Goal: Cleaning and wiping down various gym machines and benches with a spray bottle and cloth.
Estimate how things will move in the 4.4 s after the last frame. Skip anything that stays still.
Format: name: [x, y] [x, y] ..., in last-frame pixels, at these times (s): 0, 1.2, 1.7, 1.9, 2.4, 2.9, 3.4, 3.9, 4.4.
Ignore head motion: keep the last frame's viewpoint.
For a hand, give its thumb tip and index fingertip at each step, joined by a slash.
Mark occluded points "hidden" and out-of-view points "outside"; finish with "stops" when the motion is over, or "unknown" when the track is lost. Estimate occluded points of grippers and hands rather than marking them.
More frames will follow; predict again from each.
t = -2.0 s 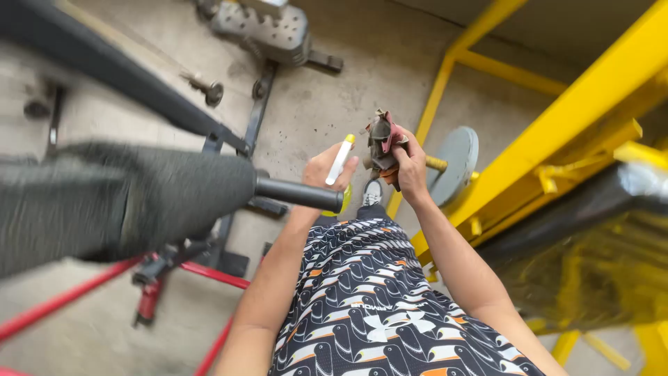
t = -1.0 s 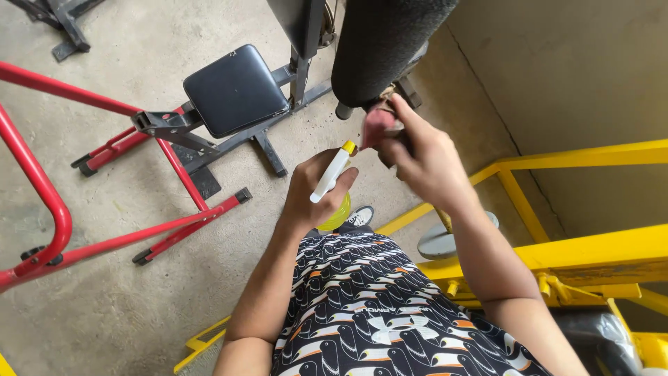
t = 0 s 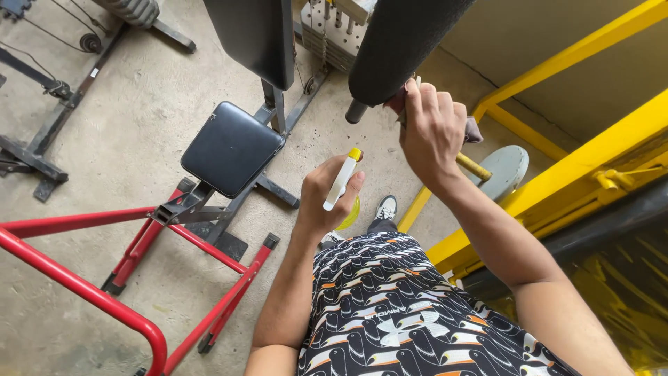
yellow spray bottle with white trigger head: [341, 192] [316, 201] [312, 208] [322, 200] [338, 186] [322, 183] [251, 111] [194, 83] [185, 83]
multicolored patchwork cleaning cloth: [428, 113] [374, 136] [353, 114] [358, 105] [358, 99] [332, 139] [312, 134] [262, 54] outside
left hand: [359, 174]/[356, 161] [331, 181]/[330, 168] [325, 188]/[322, 186] [333, 180]/[331, 177] [346, 164]/[342, 155] [322, 159]/[315, 151] [256, 74]/[251, 88] [196, 49]/[197, 58] [187, 50]/[180, 41]
right hand: [405, 106]/[413, 81] [385, 131]/[395, 114] [362, 123]/[351, 95] [366, 116]/[358, 86] [359, 102]/[365, 92] [328, 145]/[317, 144] [304, 125]/[299, 119] [266, 59]/[265, 41] outside

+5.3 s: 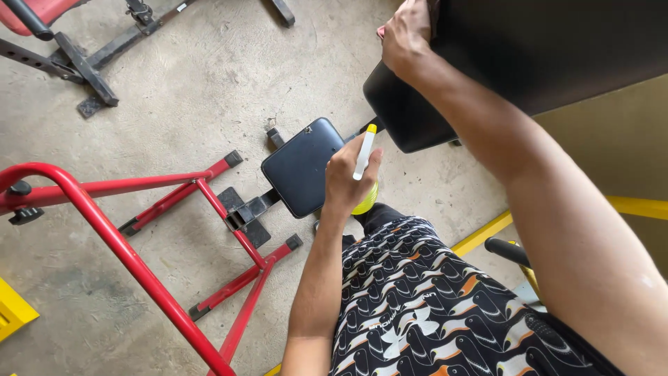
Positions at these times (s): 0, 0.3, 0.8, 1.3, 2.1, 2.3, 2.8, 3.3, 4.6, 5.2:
yellow spray bottle with white trigger head: [363, 170] [350, 186] [341, 193] [366, 199] [402, 165] [424, 145] [425, 144] [427, 130] [382, 120] [345, 183]
multicolored patchwork cleaning cloth: [415, 21] [379, 82] [410, 44] [442, 119] [573, 32] [479, 90] [553, 69] [610, 23] [415, 20] [410, 57]
left hand: [378, 149]/[373, 146] [362, 164]/[355, 159] [353, 173]/[349, 166] [384, 180]/[381, 166] [429, 147]/[428, 129] [455, 126]/[457, 104] [458, 123]/[459, 103] [459, 109]/[460, 88] [404, 89]/[403, 69] [356, 162]/[354, 149]
right hand: [379, 85]/[382, 54] [367, 113]/[366, 80] [391, 80]/[384, 56] [428, 130]/[426, 103] [513, 43]/[555, 8] [455, 91]/[474, 67] [540, 69]/[618, 65] [554, 26]/outside [404, 32]/[409, 11] [380, 77]/[382, 54]

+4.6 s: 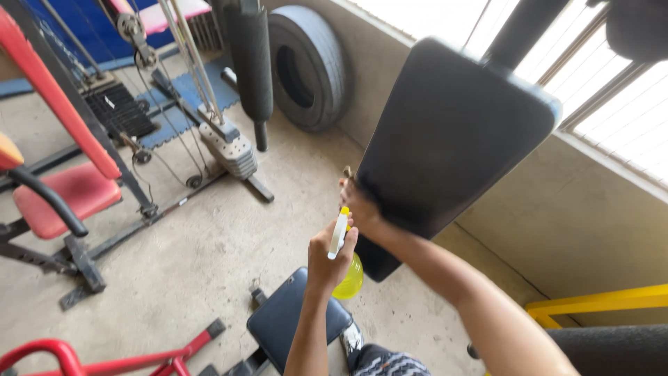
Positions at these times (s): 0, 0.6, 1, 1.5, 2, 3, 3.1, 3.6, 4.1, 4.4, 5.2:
yellow spray bottle with white trigger head: [342, 252] [325, 312] [317, 336] [323, 335] [329, 332] [304, 357] [302, 363] [286, 373] outside outside outside
multicolored patchwork cleaning cloth: [356, 188] [359, 210] [352, 255] [355, 268] [328, 284] [296, 315] [286, 300] [295, 337] [261, 318] [296, 350] [280, 352]
left hand: [352, 229]/[349, 217] [331, 290]/[329, 281] [322, 315]/[321, 311] [324, 317]/[323, 314] [329, 318]/[326, 316] [302, 341]/[292, 339] [299, 347]/[291, 346] [283, 357]/[278, 355] [276, 373]/[273, 372] [272, 374]/[270, 374] outside
right hand: [351, 196]/[351, 184] [341, 227]/[339, 211] [345, 269]/[339, 255] [344, 275]/[344, 264] [326, 278]/[323, 274] [300, 333]/[287, 322] [289, 318]/[277, 305] [297, 355]/[286, 338] [261, 335]/[251, 324] outside/[280, 372] outside/[266, 367]

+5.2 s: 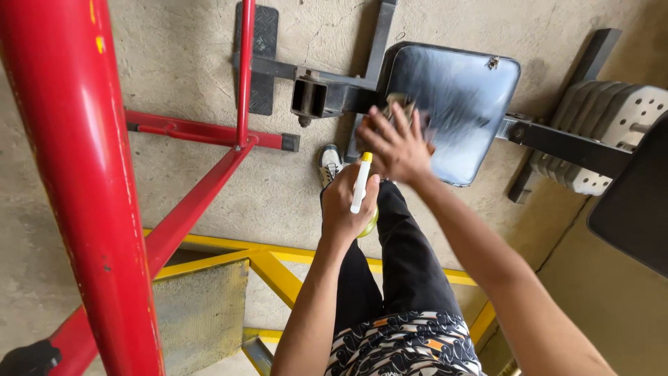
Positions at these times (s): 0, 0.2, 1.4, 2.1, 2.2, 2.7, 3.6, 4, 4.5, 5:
yellow spray bottle with white trigger head: [362, 194] [358, 192] [435, 184] [456, 201] [454, 203] [390, 211] [330, 219] [319, 220] [326, 219] [304, 206]
multicolored patchwork cleaning cloth: [395, 125] [436, 62] [497, 90] [493, 86] [497, 75] [423, 149] [387, 92] [368, 109] [347, 96] [320, 103]
left hand: [375, 177]/[369, 166] [372, 174]/[368, 171] [443, 172]/[441, 153] [464, 188]/[459, 173] [462, 189]/[456, 175] [396, 198]/[391, 180] [332, 204]/[327, 190] [321, 205]/[316, 195] [328, 202]/[322, 192] [290, 205]/[287, 199]
right hand: [369, 151]/[365, 119] [408, 60]/[418, 30] [491, 91]/[514, 66] [494, 87]/[519, 62] [492, 77]/[516, 50] [390, 180]/[390, 148] [356, 114]/[354, 78] [364, 114]/[360, 106] [332, 65]/[320, 66] [348, 129]/[327, 120]

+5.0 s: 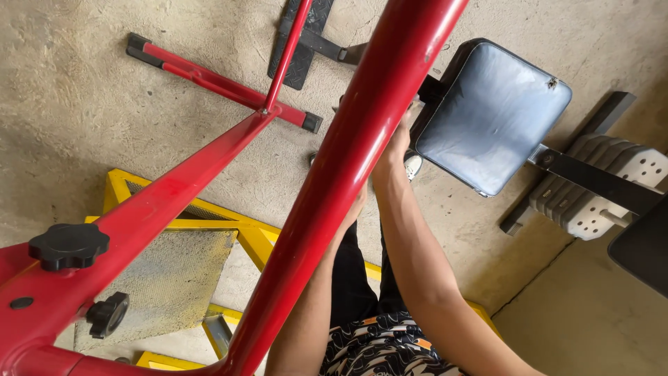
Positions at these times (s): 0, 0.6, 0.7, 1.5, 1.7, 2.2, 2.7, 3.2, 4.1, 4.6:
yellow spray bottle with white trigger head: [363, 171] [341, 148] [343, 149] [338, 185] [337, 197] [340, 195] [365, 244] outside outside outside
multicolored patchwork cleaning cloth: [388, 79] [353, 81] [355, 93] hidden hidden hidden [388, 146] [494, 179] [470, 226] [371, 80]
left hand: [356, 164]/[355, 157] [333, 175]/[331, 167] [333, 177]/[331, 169] [349, 169]/[343, 150] [346, 168]/[341, 155] [347, 182]/[342, 168] [375, 224]/[365, 204] [449, 353]/[439, 322] outside outside
right hand: [410, 110]/[388, 97] [401, 115]/[383, 104] [400, 121]/[382, 109] [372, 104]/[360, 92] [367, 102]/[355, 90] [372, 82]/[355, 74] [423, 130]/[411, 132] [558, 168]/[490, 150] [455, 277]/[463, 219] [306, 151]/[318, 27]

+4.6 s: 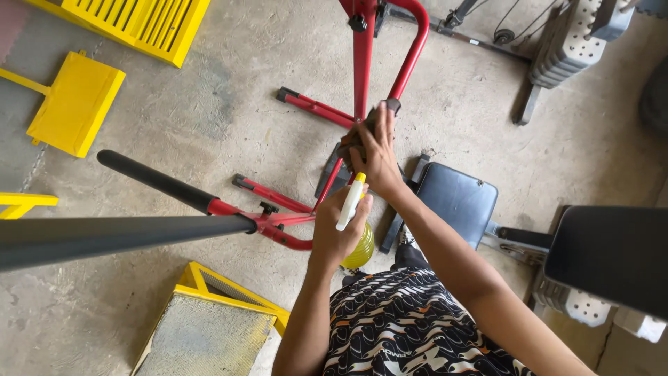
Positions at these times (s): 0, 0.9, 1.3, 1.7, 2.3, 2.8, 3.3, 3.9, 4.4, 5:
yellow spray bottle with white trigger head: [355, 220] [423, 140] [426, 143] [423, 160] [390, 232] [330, 289] [264, 344] [272, 341] [287, 302] [262, 327]
multicolored patchwork cleaning cloth: [367, 133] [411, 22] outside [415, 53] [408, 79] [351, 200] [285, 234] [299, 235] [318, 244] [265, 265]
left hand: [369, 196]/[365, 187] [433, 112]/[425, 114] [435, 115]/[427, 115] [430, 133]/[423, 132] [388, 208]/[378, 201] [331, 267]/[325, 260] [263, 322]/[261, 313] [271, 320]/[270, 312] [282, 283]/[286, 285] [256, 311]/[248, 304]
right hand: [354, 151]/[358, 123] [409, 36]/outside [395, 13]/outside [406, 70]/[405, 41] [401, 87]/[399, 89] [352, 214]/[341, 204] [278, 243]/[284, 224] [297, 247]/[279, 236] [329, 256]/[302, 245] [274, 280]/[247, 292]

